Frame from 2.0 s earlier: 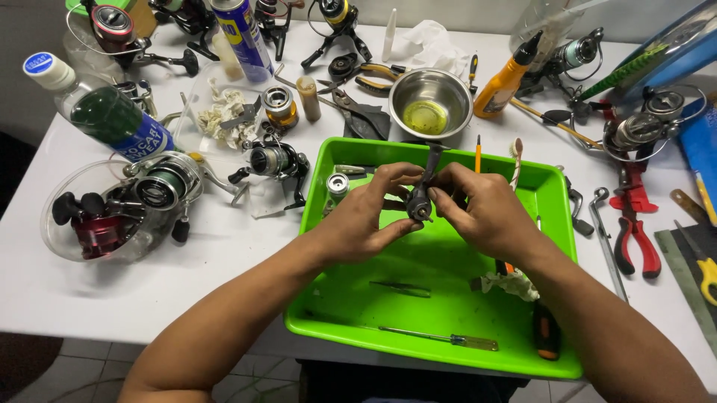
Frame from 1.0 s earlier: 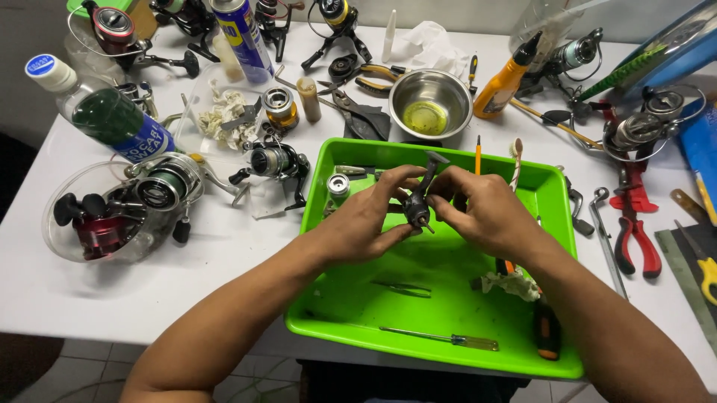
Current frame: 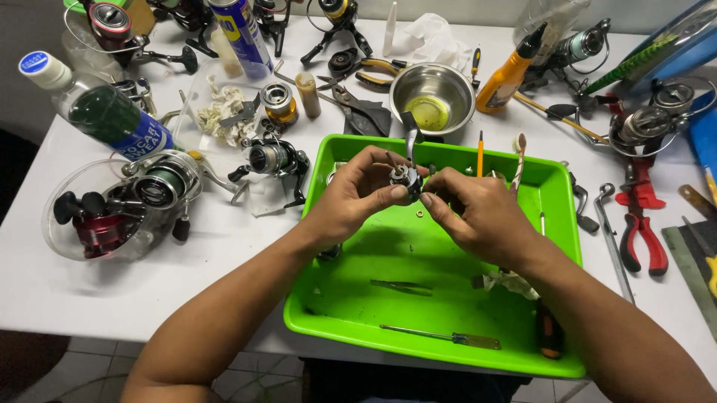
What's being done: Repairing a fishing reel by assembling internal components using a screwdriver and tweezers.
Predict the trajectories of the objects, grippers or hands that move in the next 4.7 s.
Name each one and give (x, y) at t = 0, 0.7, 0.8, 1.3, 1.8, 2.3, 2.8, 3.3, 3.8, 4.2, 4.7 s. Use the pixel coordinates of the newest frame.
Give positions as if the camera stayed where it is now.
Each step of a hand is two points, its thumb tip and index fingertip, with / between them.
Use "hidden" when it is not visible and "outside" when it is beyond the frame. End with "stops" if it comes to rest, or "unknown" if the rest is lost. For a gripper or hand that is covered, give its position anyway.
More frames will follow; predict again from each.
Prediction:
dark fishing reel body: (406, 181) (405, 181) (404, 180) (399, 172) (408, 184) (409, 186) (394, 173) (408, 187) (411, 192) stops
left hand: (406, 187)/(410, 162) (403, 183)/(402, 165) (400, 178)/(402, 163) (399, 179)/(398, 157) (409, 195)/(407, 172) (412, 204)/(409, 179) (387, 173)/(392, 161) (403, 209)/(405, 155) (408, 215)/(411, 161) (409, 206)/(415, 165) (404, 199)/(408, 172)
right hand: (426, 198)/(424, 195) (425, 204)/(424, 195) (427, 204)/(425, 195) (420, 228)/(418, 214) (423, 201)/(422, 192) (424, 201)/(423, 193) (424, 235)/(416, 224) (417, 221)/(419, 168) (418, 212)/(412, 178) stops

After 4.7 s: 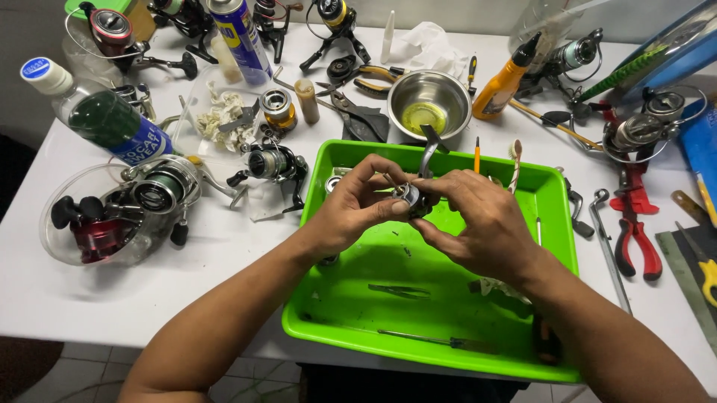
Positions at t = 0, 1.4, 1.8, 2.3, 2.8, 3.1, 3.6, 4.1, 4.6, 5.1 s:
dark fishing reel body: (412, 198) (410, 197) (409, 196) (403, 183) (395, 178) (388, 177) (388, 178) (385, 180) (390, 179) (402, 196)
black reel side cover: hidden hidden hidden (430, 190) (431, 186) (432, 201) (434, 214) (422, 223) (383, 246) (370, 257)
left hand: (402, 204)/(406, 177) (405, 205)/(404, 180) (406, 200)/(405, 176) (396, 187)/(397, 165) (375, 168)/(383, 151) (367, 161)/(380, 147) (364, 161)/(382, 148) (359, 160)/(380, 147) (378, 179)/(384, 157) (408, 213)/(403, 176)
right hand: (412, 218)/(413, 182) (416, 218)/(414, 184) (417, 218)/(417, 185) (425, 209)/(426, 172) (434, 209)/(425, 166) (445, 219)/(423, 178) (454, 232)/(422, 197) (433, 244)/(407, 208) (392, 259)/(376, 239) (417, 213)/(416, 195)

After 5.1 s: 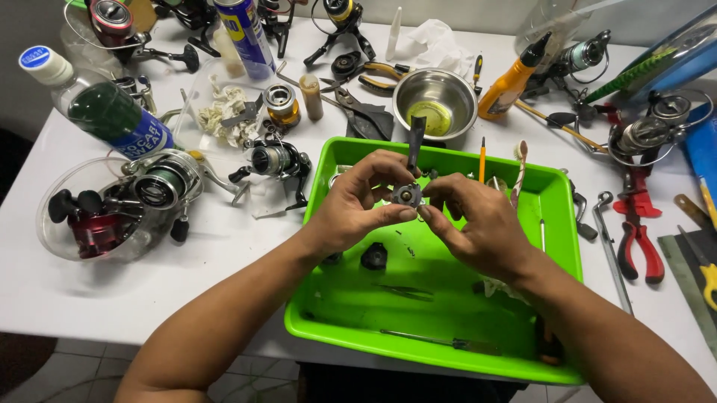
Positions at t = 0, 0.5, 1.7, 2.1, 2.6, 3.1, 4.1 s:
left hand: (414, 212)/(410, 174) (419, 218)/(415, 183) (410, 200)/(415, 178) (409, 193)/(420, 175) (406, 187)/(419, 185) (398, 173)/(419, 182) (403, 180)/(424, 188)
right hand: (422, 212)/(422, 195) (427, 203)/(426, 195) (425, 206)/(427, 202) (424, 203)/(427, 198) (424, 201)/(435, 198) (431, 199)/(447, 185) (446, 191)/(456, 181)

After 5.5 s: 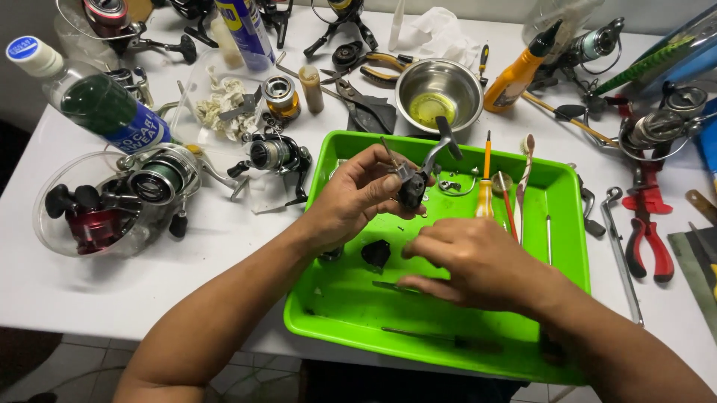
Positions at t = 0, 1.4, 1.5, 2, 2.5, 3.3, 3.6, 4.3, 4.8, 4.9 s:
dark fishing reel body: (411, 185) (410, 193) (410, 193) (408, 188) (390, 182) (392, 190) (387, 188) (392, 215) (409, 217) (409, 218)
metal tweezers: (399, 288) (471, 193) (470, 196) (476, 198) (486, 175) (484, 180) (433, 254) (428, 289) stops
left hand: (398, 182)/(410, 168) (413, 218)/(405, 171) (412, 217)/(405, 171) (408, 209)/(402, 166) (400, 198)/(404, 173) (408, 191)/(414, 189) (393, 171)/(401, 174) (412, 202)/(414, 207) (419, 216)/(424, 212) (417, 211)/(421, 207)
right hand: (408, 276)/(414, 258) (458, 202)/(470, 191) (456, 203)/(469, 193) (464, 199)/(477, 195) (491, 175)/(498, 171) (485, 175)/(487, 176) (427, 252)/(429, 251) (445, 215)/(430, 195) (448, 175)/(439, 193) (449, 174)/(439, 193)

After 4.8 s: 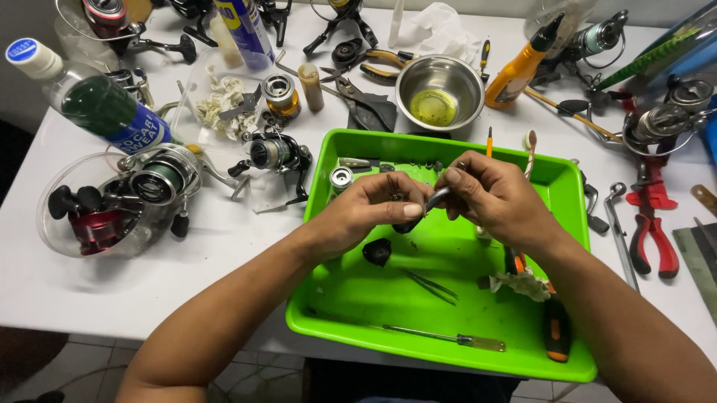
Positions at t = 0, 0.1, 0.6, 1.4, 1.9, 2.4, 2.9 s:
dark fishing reel body: (409, 215) (409, 215) (412, 226) (426, 195) (421, 190) (420, 200) (424, 214)
left hand: (418, 213)/(423, 210) (416, 208)/(420, 204) (390, 159)/(391, 182) (405, 186)/(410, 184) (399, 179)/(423, 166) (399, 186)/(421, 181) (407, 205)/(423, 197)
right hand: (448, 172)/(439, 190) (449, 171)/(439, 190) (457, 173)/(440, 190) (489, 150)/(468, 165) (485, 151)/(465, 168) (469, 156)/(459, 188) (460, 159)/(456, 194)

